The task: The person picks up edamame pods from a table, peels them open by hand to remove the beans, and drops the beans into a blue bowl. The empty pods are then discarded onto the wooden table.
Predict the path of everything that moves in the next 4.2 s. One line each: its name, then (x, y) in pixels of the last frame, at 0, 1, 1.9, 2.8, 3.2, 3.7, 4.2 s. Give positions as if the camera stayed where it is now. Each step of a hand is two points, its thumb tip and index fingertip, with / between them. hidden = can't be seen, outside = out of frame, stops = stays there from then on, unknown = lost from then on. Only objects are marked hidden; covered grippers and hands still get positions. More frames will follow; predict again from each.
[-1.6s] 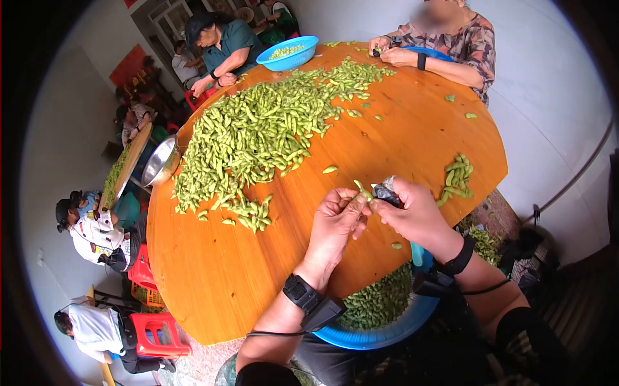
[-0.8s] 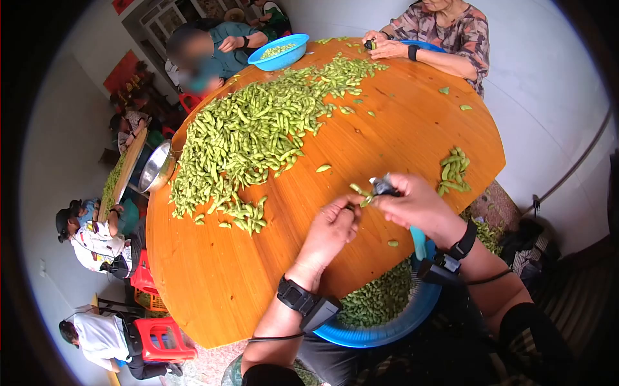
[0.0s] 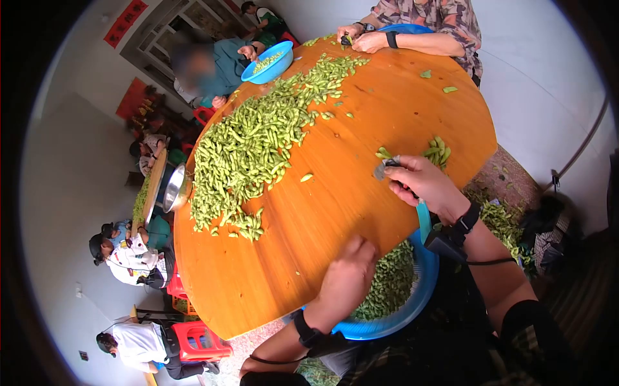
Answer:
small cutter with teal handle: (395, 168) (365, 196) (355, 200) (391, 182) (408, 157) (410, 159) (346, 209)
green edamame pod: (306, 178) (345, 194) (345, 201) (378, 180) (389, 177) stops
left hand: (374, 258)/(374, 251) (341, 198)/(345, 194) (341, 205)/(343, 201) (326, 231)/(331, 220) (353, 283)/(350, 278) (281, 176)/(278, 173) (330, 216)/(327, 199)
right hand: (390, 171)/(388, 178) (360, 203)/(352, 202) (351, 207)/(347, 209) (386, 190)/(377, 184) (405, 160)/(406, 165) (409, 164)/(408, 171) (343, 214)/(339, 219)

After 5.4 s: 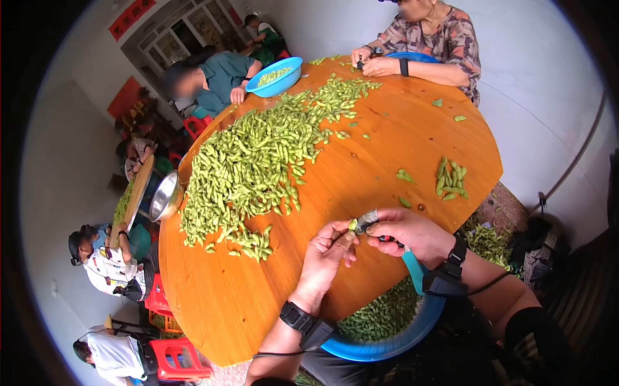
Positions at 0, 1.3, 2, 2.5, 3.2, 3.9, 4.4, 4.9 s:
small cutter with teal handle: (375, 232) (363, 231) (428, 204) (416, 230) (441, 186) (391, 230) stops
green edamame pod: (353, 225) (345, 225) (418, 166) stops
left hand: (350, 234)/(354, 224) (340, 234)/(349, 228) (389, 256)/(382, 248) (396, 254)/(395, 249) (301, 191)/(293, 192) (372, 237)/(371, 220) (369, 232)/(370, 219) (359, 228)/(364, 229)
right hand: (370, 230)/(367, 234) (356, 230)/(350, 233) (425, 208)/(426, 213) (411, 245)/(416, 240) (443, 192)/(438, 194) (386, 236)/(380, 240) (384, 232)/(380, 237) (383, 237)/(372, 232)

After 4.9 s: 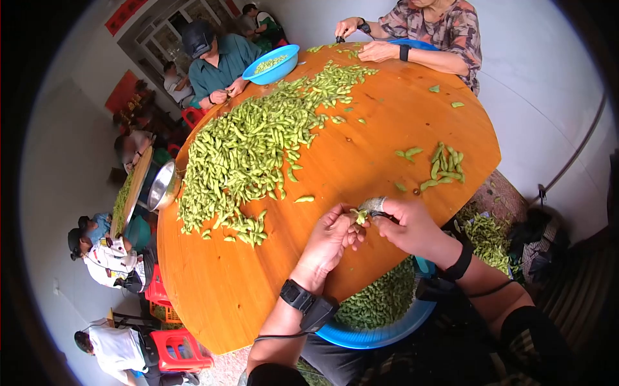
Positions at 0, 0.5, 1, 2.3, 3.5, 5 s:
small cutter with teal handle: (382, 215) (380, 209) (440, 169) (374, 216) (368, 214) (439, 182)
green edamame pod: (361, 216) (357, 209) (422, 162) stops
green edamame pod: (305, 199) (305, 199) hidden (357, 213) (351, 218) (406, 175)
left hand: (353, 211)/(358, 212) (353, 220)/(359, 206) (314, 206)/(314, 194) (359, 223)/(359, 200) (347, 218)/(351, 209) (389, 318)/(388, 314)
right hand: (376, 220)/(366, 215) (372, 216)/(362, 210) (437, 173)/(436, 179) (370, 222)/(365, 227) (364, 221)/(352, 218) (430, 169)/(430, 179)

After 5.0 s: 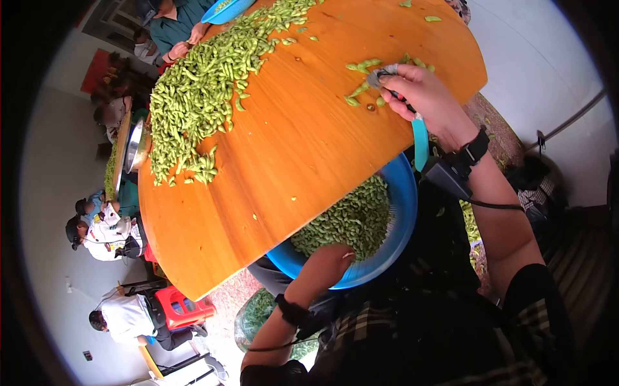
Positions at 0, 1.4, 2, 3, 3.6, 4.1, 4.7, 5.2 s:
small cutter with teal handle: (397, 95) (401, 101) (402, 105) (383, 109) (381, 239) (380, 239) (455, 190) (484, 209)
green edamame pod: hidden hidden (329, 255) (330, 244) (351, 235) (358, 237) (444, 185) hidden
left hand: (352, 257)/(352, 253) (360, 244)/(359, 239) (332, 260)/(331, 257) (341, 246)/(344, 240) (353, 238)/(353, 222) (359, 246)/(354, 228) (359, 261)/(358, 249) (326, 221)/(320, 217)
right hand: (382, 78)/(384, 92) (381, 83)/(381, 88) (377, 84)/(378, 91) (385, 119)/(375, 119) (374, 248)/(382, 256) (372, 247)/(368, 248) (453, 198)/(448, 190) (483, 212)/(484, 214)

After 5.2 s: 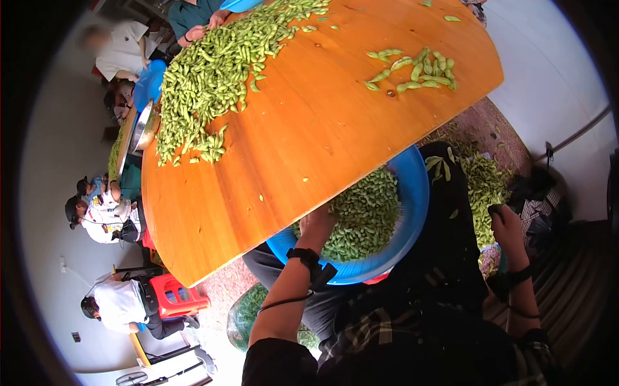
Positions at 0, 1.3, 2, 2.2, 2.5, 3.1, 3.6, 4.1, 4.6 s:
small cutter with teal handle: (495, 210) (484, 208) (495, 235) stops
left hand: (333, 214)/(327, 209) (303, 223)/(309, 227) (408, 234)/(409, 232) (372, 239)/(373, 234) (381, 250)/(379, 246) (323, 228)/(322, 228) (339, 221)/(336, 224) (341, 237)/(336, 233) (316, 240)/(314, 236)
right hand: (494, 214)/(495, 216) (485, 212)/(487, 217) (494, 239)/(490, 237) stops

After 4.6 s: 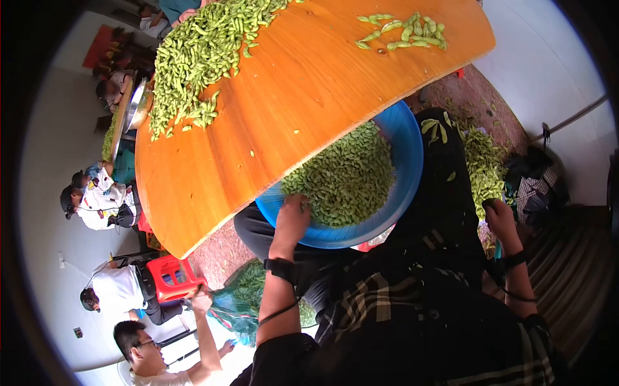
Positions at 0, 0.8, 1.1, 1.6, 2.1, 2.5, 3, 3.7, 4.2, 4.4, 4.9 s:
small cutter with teal handle: (488, 205) (478, 204) (477, 201) (481, 203) (483, 196) (487, 192) (395, 49) (317, 32) (315, 30) (316, 31) (325, 23)
handful of edamame pods: hidden hidden hidden hidden hidden hidden hidden (244, 14) (264, 20) (264, 36) (256, 41)
left hand: (309, 204)/(307, 200) (324, 222)/(324, 222) (331, 198)/(330, 196) (332, 202)/(332, 199) (316, 196)/(316, 200) (432, 142)/(430, 116) (251, 49)/(244, 53) (247, 20)/(236, 7) (271, 16)/(263, 8) (272, 39)/(268, 27) (287, 56)/(278, 54)
right hand: (488, 206)/(486, 206) (477, 206)/(476, 205) (476, 203)/(475, 202) (480, 205)/(478, 204) (482, 201)/(478, 200) (485, 194)/(481, 194) (399, 58)/(389, 62) (315, 35)/(311, 40) (313, 35)/(310, 39) (316, 36)/(312, 41) (322, 27)/(316, 30)

